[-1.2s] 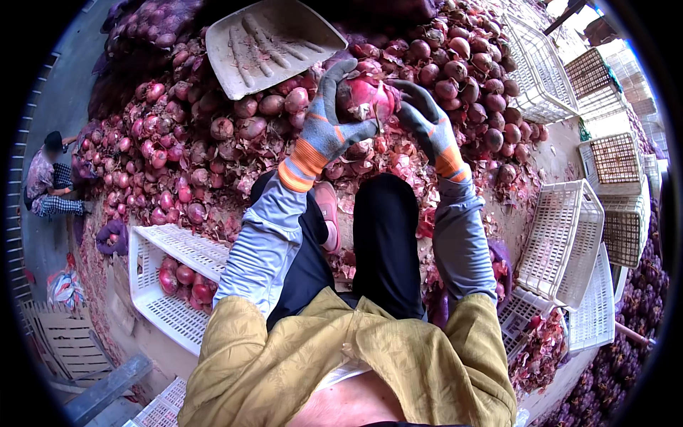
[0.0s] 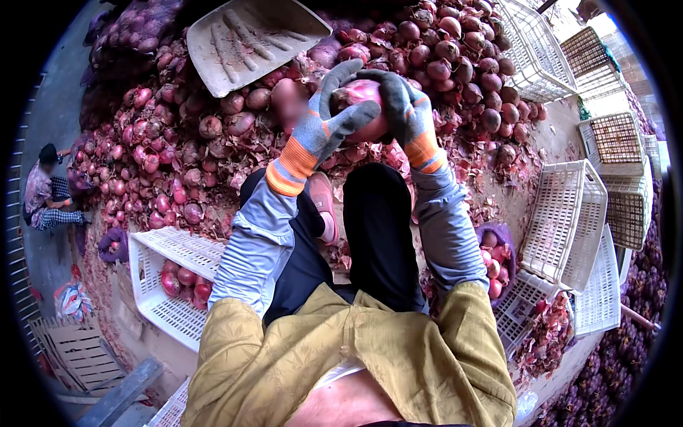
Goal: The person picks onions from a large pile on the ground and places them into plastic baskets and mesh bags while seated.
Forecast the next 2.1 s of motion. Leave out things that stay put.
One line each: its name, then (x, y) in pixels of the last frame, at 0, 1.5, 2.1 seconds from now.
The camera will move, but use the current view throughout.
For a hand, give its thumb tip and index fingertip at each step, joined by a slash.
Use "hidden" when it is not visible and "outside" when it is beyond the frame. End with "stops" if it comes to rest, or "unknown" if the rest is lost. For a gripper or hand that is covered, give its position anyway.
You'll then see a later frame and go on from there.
large red onion: (361, 109) (355, 155) (256, 127)
large red onion: hidden (360, 98) (233, 77)
left hand: (367, 97)/(356, 68) (365, 117)/(345, 80) (205, 102)/(259, 64)
right hand: (387, 80)/(367, 77) (382, 83)/(382, 84) (353, 141)/(359, 119)

